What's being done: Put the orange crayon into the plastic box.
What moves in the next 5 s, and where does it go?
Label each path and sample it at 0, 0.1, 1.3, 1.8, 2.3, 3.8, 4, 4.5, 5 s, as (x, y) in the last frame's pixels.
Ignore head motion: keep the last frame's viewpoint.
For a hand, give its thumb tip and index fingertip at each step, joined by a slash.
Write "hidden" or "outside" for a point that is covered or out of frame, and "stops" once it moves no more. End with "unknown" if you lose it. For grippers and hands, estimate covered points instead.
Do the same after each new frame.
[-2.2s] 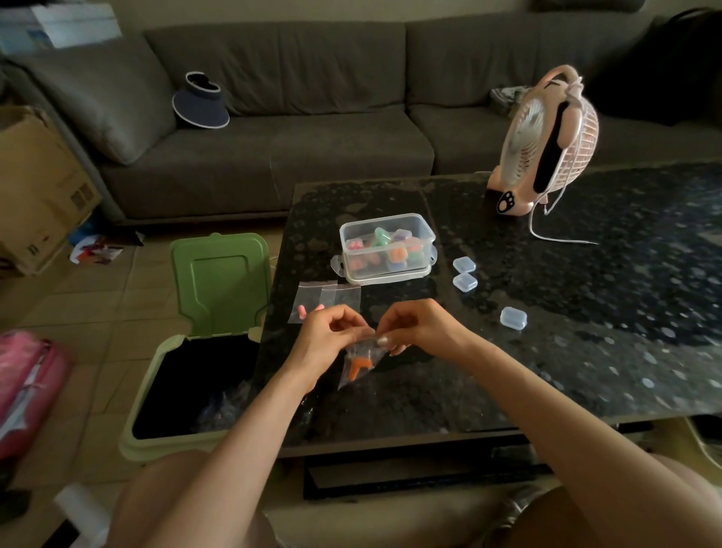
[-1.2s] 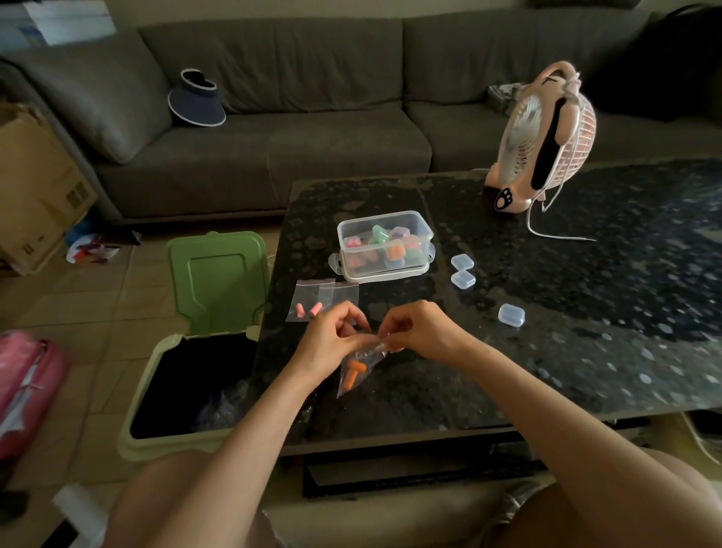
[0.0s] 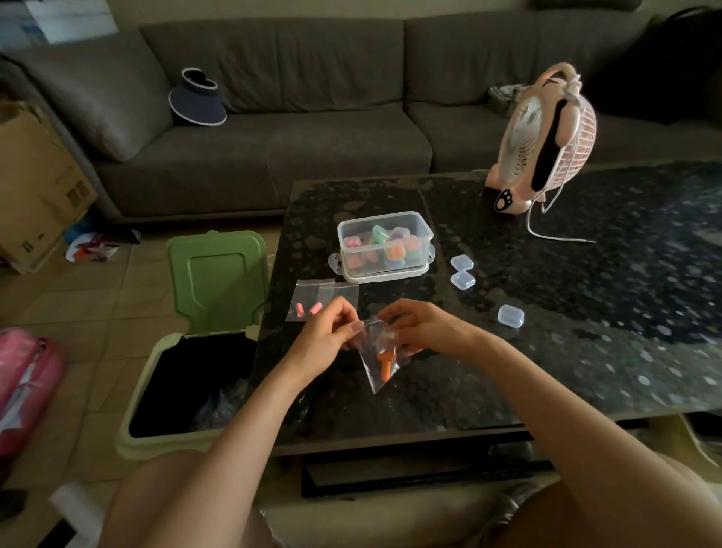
clear zip bag: (379, 354) (373, 354) (367, 331) (369, 336) (365, 330) (375, 332) (375, 330) (377, 325) (382, 316)
orange crayon piece: (386, 371) (377, 372) (375, 350) (379, 348) (367, 329) (372, 332) (371, 331) (367, 347) (345, 353)
orange crayon piece: (386, 356) (378, 357) (377, 335) (379, 335) (376, 322) (375, 326) (370, 323) (374, 344) (370, 350)
left hand: (361, 325)/(358, 332) (355, 321)/(353, 327) (334, 313)/(339, 319) (339, 326)/(344, 331) (341, 324)/(347, 329) (344, 331)/(354, 342) (350, 333)/(353, 335) (344, 335)/(345, 332) (350, 320)/(352, 322)
right hand: (392, 339)/(379, 324) (393, 349)/(378, 331) (407, 334)/(398, 323) (395, 337)/(390, 328) (390, 316)/(393, 315) (392, 316)/(394, 313) (382, 313)/(389, 313) (384, 308)/(387, 308) (391, 294)/(393, 296)

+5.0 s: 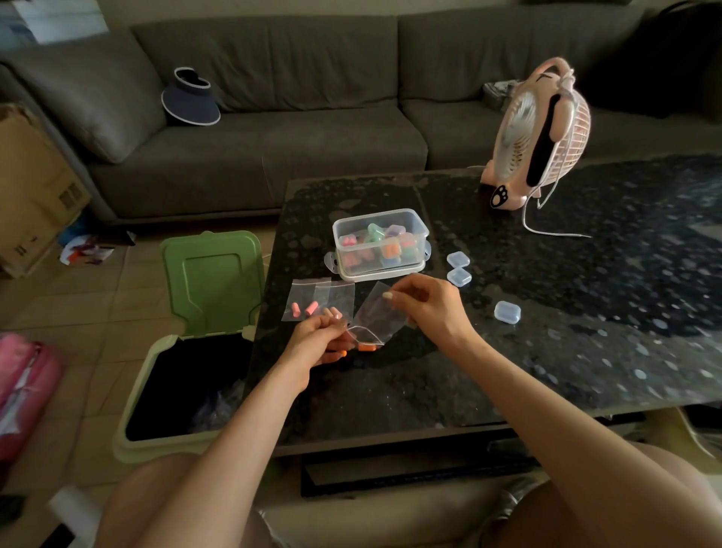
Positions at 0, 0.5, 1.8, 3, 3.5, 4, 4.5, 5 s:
clear zip bag: (378, 314) (378, 318) hidden (370, 299) stops
orange crayon piece: (342, 354) (342, 354) (342, 354) (342, 354) (338, 345) (346, 345) (356, 345) (365, 346)
small clear plastic case: (508, 312) (508, 312) (353, 309) (330, 313) (320, 313) (323, 319) (344, 321) (355, 316)
left hand: (347, 319)/(348, 320) (359, 327)/(357, 328) (369, 318)/(355, 302) (352, 324)/(333, 311) (342, 326)/(321, 310) (344, 329)/(318, 314) (361, 339)/(344, 320) (372, 330)/(353, 313)
right hand: (387, 292)/(389, 294) (401, 286)/(403, 287) (350, 316)/(349, 295) (360, 340)/(359, 322) (338, 345)/(337, 334) (343, 337)/(336, 329) (363, 344)/(351, 335) (368, 349)/(353, 346)

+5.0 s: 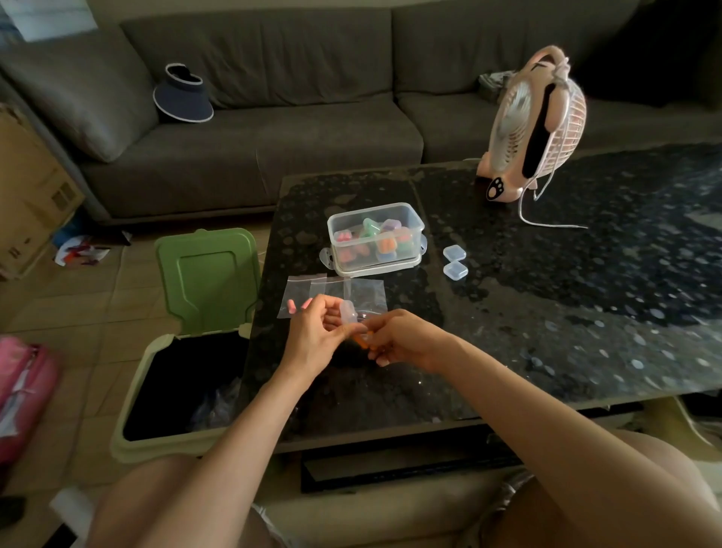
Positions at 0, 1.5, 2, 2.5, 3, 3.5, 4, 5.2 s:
orange crayon piece: (361, 341) (367, 321) (360, 319) (362, 320) (362, 324) (360, 317) hidden hidden
orange crayon piece: (365, 337) (372, 315) (368, 314) (369, 313) (364, 320) (357, 310) hidden hidden
small clear plastic case: (349, 312) (354, 311) (348, 312) (349, 313) (357, 318) (354, 313) (357, 314) (387, 223)
left hand: (368, 325)/(348, 308) (364, 327)/(351, 307) (364, 322)/(354, 299) (362, 327)/(351, 305) (361, 330)/(352, 305) (364, 326)/(348, 295) (365, 324)/(359, 300) (382, 315)/(369, 298)
right hand: (364, 344)/(349, 341) (362, 322)/(363, 312) (356, 322)/(355, 313) (360, 317)/(353, 308) (377, 290)/(379, 288) (358, 310)/(363, 305) (357, 313)/(357, 298) (423, 238)/(418, 229)

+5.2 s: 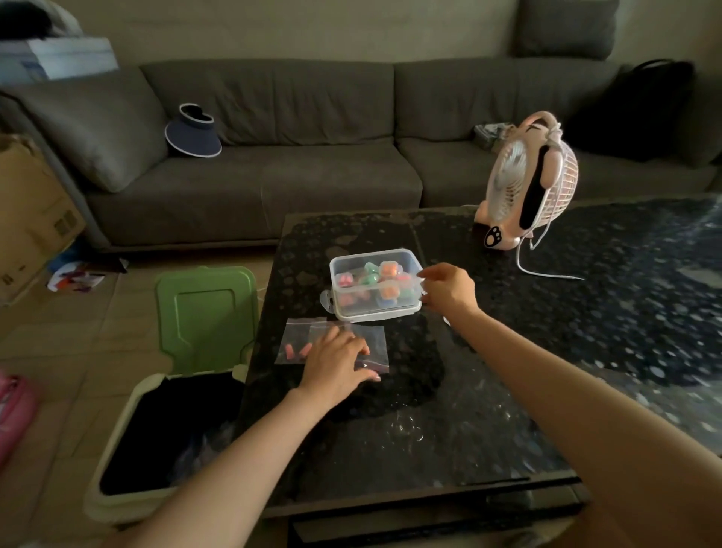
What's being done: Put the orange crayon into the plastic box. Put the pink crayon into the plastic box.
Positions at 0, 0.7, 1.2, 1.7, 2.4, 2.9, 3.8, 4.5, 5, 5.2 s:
clear zip bag: (370, 347) (302, 340) (175, 382) hidden hidden hidden hidden hidden hidden hidden
small clear plastic case: hidden (418, 347) (386, 374) stops
clear zip bag: (327, 330) (327, 330) (327, 330) (326, 351) (365, 339) (361, 398) (342, 414) (364, 415) (366, 413) (369, 407)
pale pink crayon piece: hidden (323, 358) (323, 358) (323, 358) (347, 339) (345, 365) (342, 415) (370, 418) (370, 420) (378, 418)
pale pink crayon piece: hidden (331, 357) (331, 357) (331, 356) (351, 349) (351, 369) (351, 408) (378, 410) stops
left hand: (382, 365)/(369, 346) (278, 340)/(276, 338) (161, 394)/(168, 393) (315, 369)/(314, 352) (336, 331)/(343, 332) (369, 368)/(359, 348) (362, 372)/(343, 360) (364, 376)/(361, 363) (358, 377)/(346, 382) (353, 380)/(343, 382)
right hand: (425, 287)/(420, 277) (413, 353)/(405, 344) (380, 388)/(373, 359) (373, 385)/(370, 356) (373, 342)/(370, 332) (368, 383)/(370, 383) (358, 385)/(358, 365) (364, 381)/(358, 372) (367, 380)/(362, 372) (381, 392)/(368, 366)

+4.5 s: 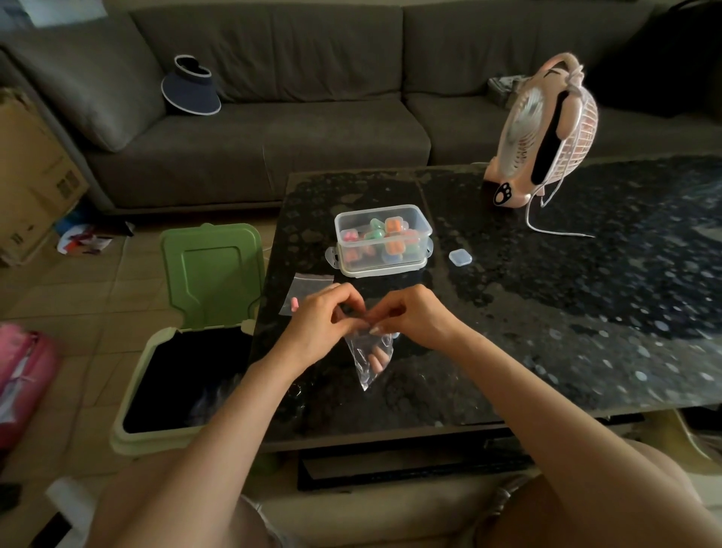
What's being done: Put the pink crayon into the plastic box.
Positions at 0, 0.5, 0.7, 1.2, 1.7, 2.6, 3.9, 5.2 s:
small clear plastic case: (388, 325) (388, 325) (388, 325) (388, 325) (388, 325) (388, 328) (358, 320) (316, 290)
clear zip bag: (369, 356) (370, 354) (373, 348) (368, 351) (360, 338) (344, 298) (337, 286) (337, 286)
pale pink crayon piece: (375, 364) (375, 365) (382, 364) (378, 359) (362, 354) (335, 344) stops
pale pink crayon piece: (382, 356) (381, 357) (386, 355) (387, 360) (372, 357) (346, 352) stops
left hand: (369, 325)/(365, 312) (363, 325)/(351, 329) (358, 327)/(348, 330) (336, 335)/(336, 344) (339, 339)/(337, 347) (308, 298)/(309, 304) (378, 330)/(362, 310) (330, 306)/(317, 294)
right hand: (369, 330)/(363, 321) (372, 329)/(367, 322) (385, 341)/(373, 316) (403, 360)/(387, 343) (386, 332)/(388, 330) (387, 310)/(386, 300) (350, 311)/(349, 307) (359, 327)/(357, 309)

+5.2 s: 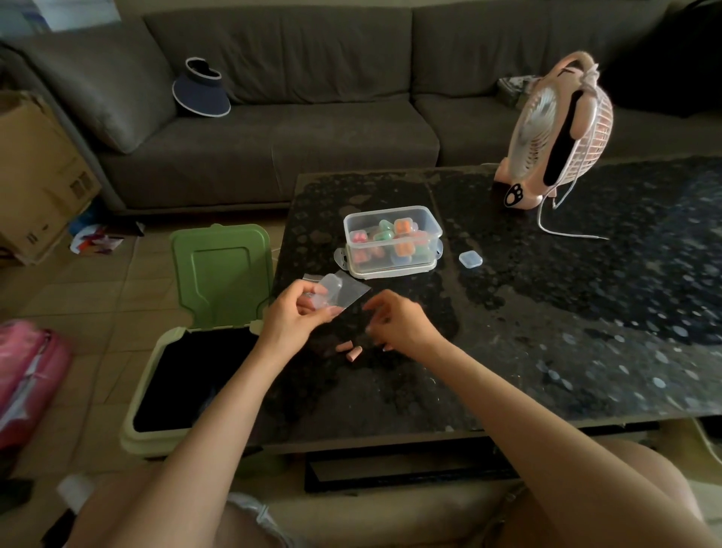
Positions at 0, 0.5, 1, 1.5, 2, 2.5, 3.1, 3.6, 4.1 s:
small clear plastic case: (325, 292) (325, 306) (334, 310) (323, 302) (339, 313) (349, 316) (389, 280) (395, 238) (365, 255)
clear zip bag: (347, 289) (347, 289) (347, 289) (347, 289) (347, 289) (347, 289) (347, 289) (352, 282) (288, 263)
pale pink crayon piece: (344, 346) (344, 346) (344, 346) (348, 338) (347, 315) hidden hidden hidden hidden
pale pink crayon piece: (354, 354) (357, 345) (348, 318) (331, 310) hidden hidden hidden hidden hidden
left hand: (339, 307)/(326, 295) (343, 322)/(328, 301) (353, 330)/(335, 306) (339, 317)/(322, 296) (357, 334)/(347, 309) (366, 339)/(353, 290) (340, 297)/(336, 288) (353, 291)/(347, 283) (274, 271)/(272, 264)
right hand: (368, 329)/(366, 310) (359, 348)/(366, 338) (352, 321)/(352, 312) (342, 335)/(355, 329) (346, 314)/(354, 305) (342, 314)/(353, 301) (383, 279)/(390, 271) (399, 227)/(406, 222) (365, 282)/(356, 276)

